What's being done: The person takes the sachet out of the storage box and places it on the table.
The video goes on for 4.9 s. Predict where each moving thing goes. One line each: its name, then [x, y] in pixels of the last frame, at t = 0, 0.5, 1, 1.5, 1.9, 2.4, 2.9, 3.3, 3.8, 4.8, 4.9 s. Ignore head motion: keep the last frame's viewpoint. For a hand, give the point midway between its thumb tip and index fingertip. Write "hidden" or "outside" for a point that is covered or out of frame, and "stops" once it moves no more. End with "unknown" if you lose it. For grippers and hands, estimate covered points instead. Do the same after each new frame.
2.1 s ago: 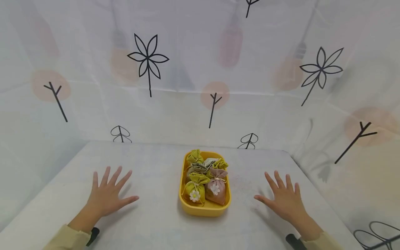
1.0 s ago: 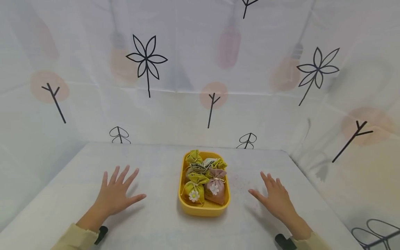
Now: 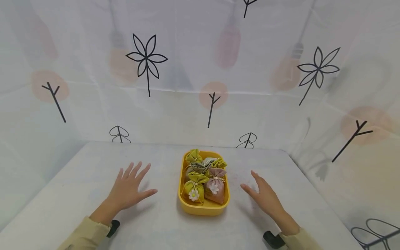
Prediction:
yellow-green sachet with white flower: [194, 189] [194, 189] [194, 189] [194, 189] [194, 189] [194, 189] [194, 189] [196, 190] [195, 189] [195, 181] [195, 180]

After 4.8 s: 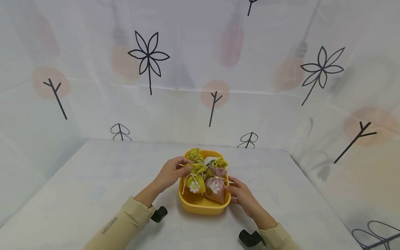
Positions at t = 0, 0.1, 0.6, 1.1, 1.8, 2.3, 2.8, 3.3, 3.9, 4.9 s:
yellow-green sachet with white flower: [196, 181] [195, 179] [192, 173] [184, 166] [170, 157] [168, 153] [165, 151] [164, 156] [163, 161] [163, 161]
left hand: [198, 168] [198, 167] [194, 159] [185, 152] [172, 145] [169, 140] [166, 139] [165, 145] [164, 150] [159, 148]

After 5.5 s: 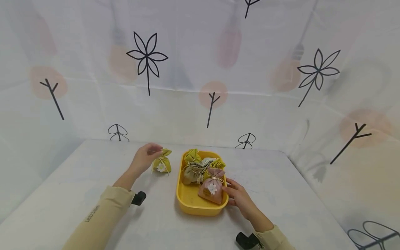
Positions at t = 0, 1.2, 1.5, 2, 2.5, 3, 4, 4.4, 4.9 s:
gray sachet with white flower: [193, 174] [193, 174] [193, 174] [193, 174] [193, 174] [192, 174] [190, 167] [185, 165] [176, 163]
left hand: [167, 151] [194, 152] [201, 155] [205, 163] [202, 168] [201, 165] [195, 156] [190, 151] [179, 149]

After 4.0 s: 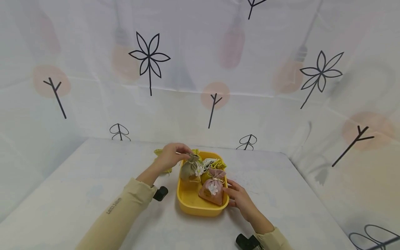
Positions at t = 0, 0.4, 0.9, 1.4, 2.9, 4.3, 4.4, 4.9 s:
gray sachet with white flower: [191, 167] [186, 166] [178, 164] [160, 164] [141, 163] stops
left hand: [196, 156] [191, 152] [180, 149] [162, 150] [141, 150] [147, 154] [150, 155] [162, 159]

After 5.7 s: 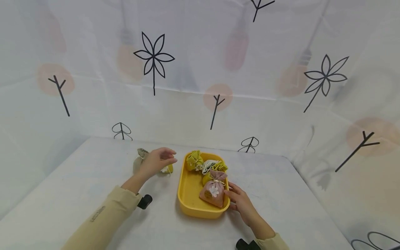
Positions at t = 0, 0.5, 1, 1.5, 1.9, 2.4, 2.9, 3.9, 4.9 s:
yellow-green sachet with white flower: [194, 161] [194, 161] [194, 161] [194, 161] [195, 161] [195, 161] [193, 160] [190, 161] [166, 167]
left hand: [181, 158] [191, 151] [199, 150] [200, 156] [200, 156] [199, 155] [198, 152] [193, 150] [169, 155]

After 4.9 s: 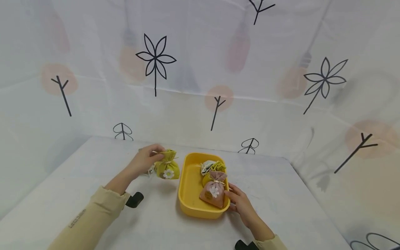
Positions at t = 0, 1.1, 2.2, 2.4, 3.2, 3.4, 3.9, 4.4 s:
yellow-green sachet with white flower: [168, 167] [162, 174] stops
left hand: [170, 155] [162, 163] [166, 157] [170, 157] [194, 159] [201, 161] [215, 164] [223, 170]

